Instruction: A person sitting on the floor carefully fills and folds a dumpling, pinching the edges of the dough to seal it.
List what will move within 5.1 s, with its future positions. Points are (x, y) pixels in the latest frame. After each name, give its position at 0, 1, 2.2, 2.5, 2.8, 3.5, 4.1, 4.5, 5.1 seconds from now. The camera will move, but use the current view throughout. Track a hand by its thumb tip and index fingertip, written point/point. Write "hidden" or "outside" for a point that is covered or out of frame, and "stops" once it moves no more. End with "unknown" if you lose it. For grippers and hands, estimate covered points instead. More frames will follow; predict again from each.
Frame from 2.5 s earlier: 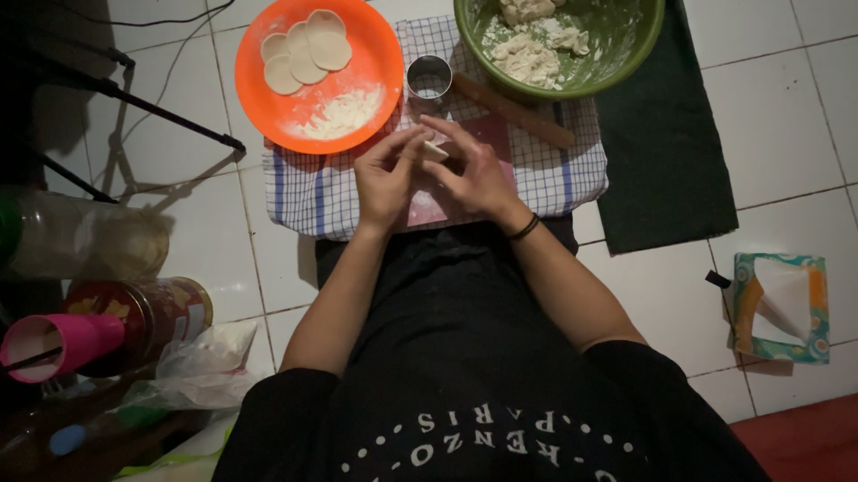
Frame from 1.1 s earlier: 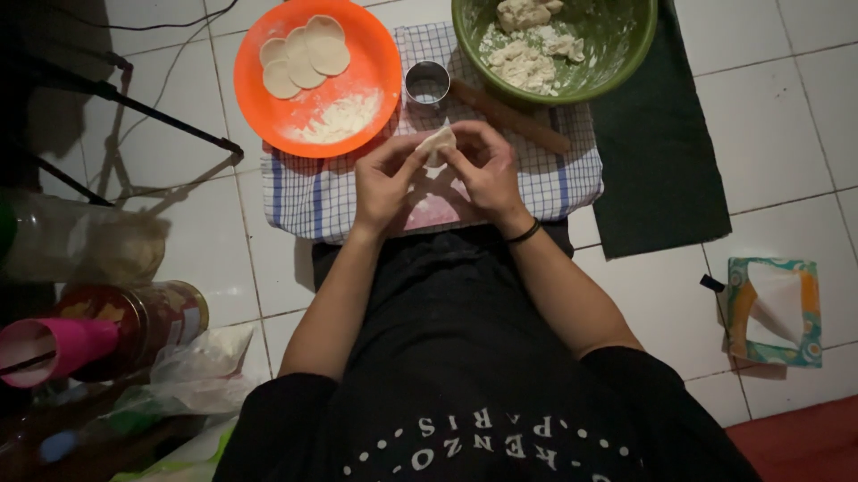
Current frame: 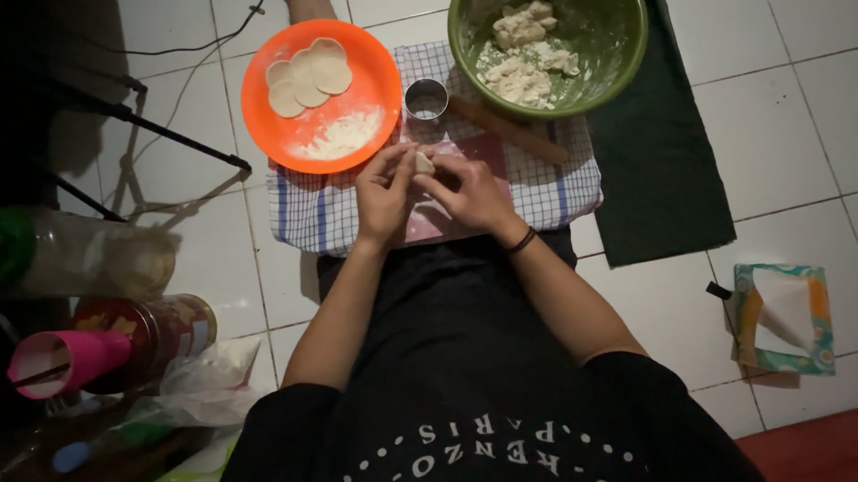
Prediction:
left hand: (415, 155)/(417, 141) (406, 150)/(414, 142) (425, 163)/(430, 146) (430, 166)/(429, 144) (416, 155)/(418, 143) (423, 162)/(419, 136) (413, 154)/(418, 137) (422, 159)/(427, 135) (424, 163)/(433, 143)
right hand: (421, 184)/(425, 175) (437, 157)/(428, 158) (430, 174)/(433, 169) (431, 180)/(429, 167) (424, 178)/(428, 164) (421, 168)/(422, 164) (421, 172)/(426, 168) (422, 172)/(426, 169) (424, 180)/(432, 182)

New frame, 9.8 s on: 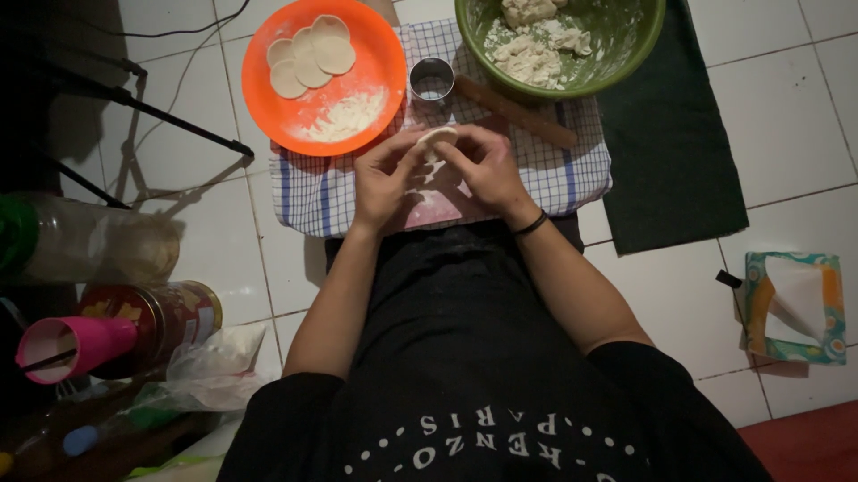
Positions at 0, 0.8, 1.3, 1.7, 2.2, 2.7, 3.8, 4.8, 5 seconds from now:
small round dough wrapper: (437, 139) (428, 137) (436, 148) (432, 152) (438, 155) (431, 140) (438, 154) (424, 159) (421, 155)
left hand: (422, 140)/(421, 131) (416, 137)/(417, 134) (413, 137)/(413, 134) (410, 139)/(411, 137) (421, 155)/(425, 148) (414, 136)/(413, 133) (426, 156)/(426, 151) (426, 146)/(421, 139) (414, 144)/(405, 124)
right hand: (437, 149)/(438, 139) (452, 134)/(446, 131) (475, 121)/(467, 134) (469, 128)/(468, 152) (572, 62)/(578, 60) (430, 149)/(434, 140) (422, 170)/(427, 166) (424, 173)/(436, 182) (423, 172)/(430, 173)

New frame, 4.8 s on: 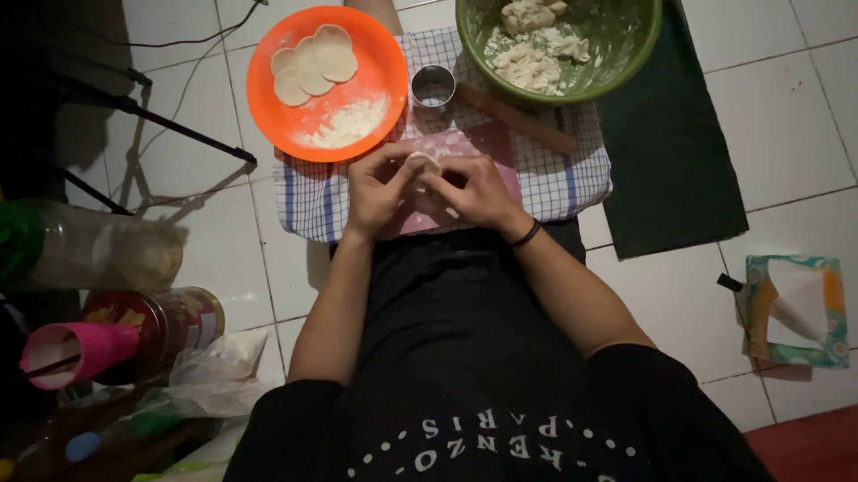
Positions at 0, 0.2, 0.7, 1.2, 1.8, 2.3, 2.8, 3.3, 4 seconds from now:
left hand: (425, 152)/(421, 145) (414, 150)/(405, 131) (413, 146)/(410, 128) (432, 158)/(428, 140) (409, 145)/(404, 136) (416, 153)/(418, 124) (429, 161)/(438, 143) (417, 150)/(422, 137) (416, 151)/(431, 142)
right hand: (424, 178)/(436, 188) (423, 178)/(430, 179) (434, 153)/(431, 153) (421, 177)/(434, 185) (421, 177)/(429, 167) (432, 164)/(433, 162) (424, 177)/(435, 183) (424, 166)/(431, 173) (417, 171)/(424, 164)

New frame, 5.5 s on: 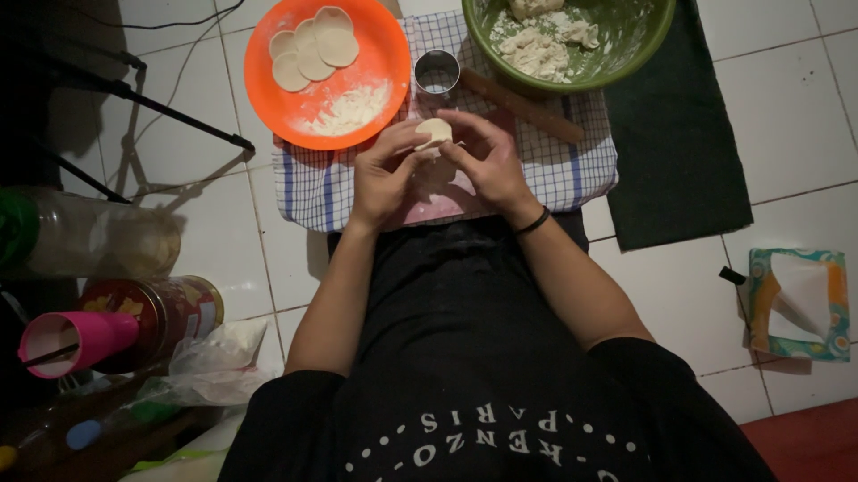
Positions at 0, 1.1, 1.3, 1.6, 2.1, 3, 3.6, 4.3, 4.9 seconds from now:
small round dough wrapper: (434, 134) (432, 147) (431, 142) (427, 140) (425, 135) (426, 142) (432, 142) (433, 145) (430, 153)
left hand: (436, 154)/(429, 137) (429, 144)/(418, 135) (437, 147)/(424, 129) (422, 139)/(410, 126) (424, 139)/(413, 118) (424, 144)/(417, 137) (427, 146)/(417, 127) (448, 171)/(431, 122) (445, 181)/(437, 117)
right hand: (439, 147)/(441, 112) (435, 152)/(434, 139) (441, 142)/(441, 130) (434, 145)/(434, 129) (434, 148)/(434, 136) (433, 147)/(433, 145) (432, 143)/(432, 134) (431, 150)/(434, 143) (430, 153)/(430, 147)

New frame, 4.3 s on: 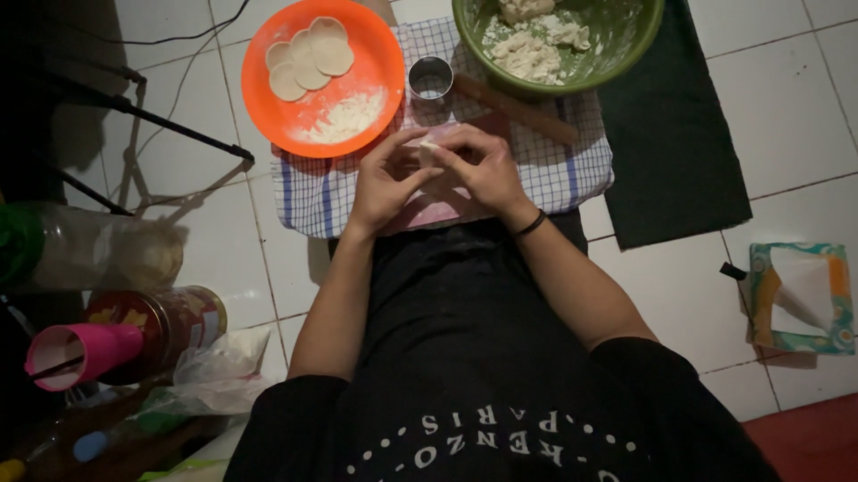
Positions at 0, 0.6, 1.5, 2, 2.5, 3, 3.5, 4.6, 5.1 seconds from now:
small round dough wrapper: (429, 150) (426, 158) (432, 160) (429, 164) (425, 162) (424, 162) (408, 169) hidden (333, 325)
left hand: (445, 175)/(426, 127) (441, 185)/(432, 123) (448, 177)/(446, 138) (440, 179)/(441, 137) (447, 174)/(443, 141) (427, 158)/(434, 142) (413, 165)/(419, 150) (331, 309)/(333, 296) (316, 335)/(318, 318)
right hand: (426, 155)/(429, 148) (426, 158)/(425, 152) (506, 113)/(517, 77) (513, 96)/(507, 72) (525, 130)/(530, 111) (536, 125)/(531, 117) (462, 150)/(457, 145) (502, 158)/(499, 144) (476, 174)/(475, 159)

